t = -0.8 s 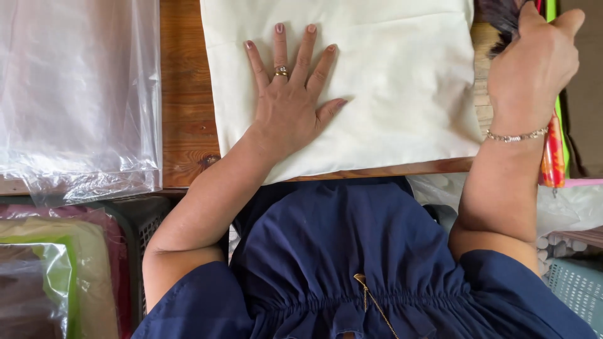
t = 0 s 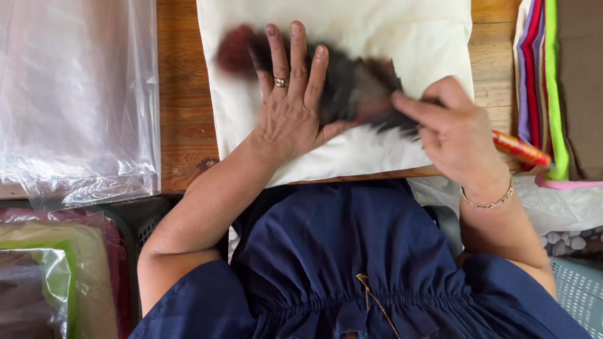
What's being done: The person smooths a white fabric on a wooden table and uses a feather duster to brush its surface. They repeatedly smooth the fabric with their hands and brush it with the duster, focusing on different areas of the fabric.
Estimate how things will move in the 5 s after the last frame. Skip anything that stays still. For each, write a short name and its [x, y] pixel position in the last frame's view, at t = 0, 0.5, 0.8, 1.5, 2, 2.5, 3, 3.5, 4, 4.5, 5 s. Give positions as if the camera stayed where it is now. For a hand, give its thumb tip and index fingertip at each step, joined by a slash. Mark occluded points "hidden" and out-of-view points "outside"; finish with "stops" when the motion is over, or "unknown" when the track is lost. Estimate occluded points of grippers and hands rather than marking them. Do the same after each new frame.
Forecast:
black feather duster with orange handle: [372, 92] [329, 42] [327, 70] [428, 54] [481, 59] [500, 56] [476, 55] [503, 37] [512, 69] stops
white fabric cover: [337, 80] [337, 80] [337, 80] [337, 80] [337, 80] [337, 80] [337, 80] [340, 77] [339, 98] [338, 86] [336, 81]
left hand: [362, 124]/[321, 50] [365, 131]/[333, 52] [366, 131]/[326, 52] [366, 131]/[322, 50] [367, 128]/[325, 48] [366, 128]/[319, 47] [366, 127]/[321, 44] [335, 92]/[325, 69] [328, 129]/[328, 123] [335, 53]/outside [343, 66]/[331, 11]
right hand: [437, 105]/[409, 86] [397, 47]/[369, 20] [388, 102]/[369, 75] [472, 121]/[460, 89] [504, 124]/[503, 93] [512, 118]/[512, 91] [492, 126]/[490, 106] [511, 88]/[516, 54] [467, 27]/[483, 13] [461, 10]/[482, 5] [366, 65]/[380, 10]

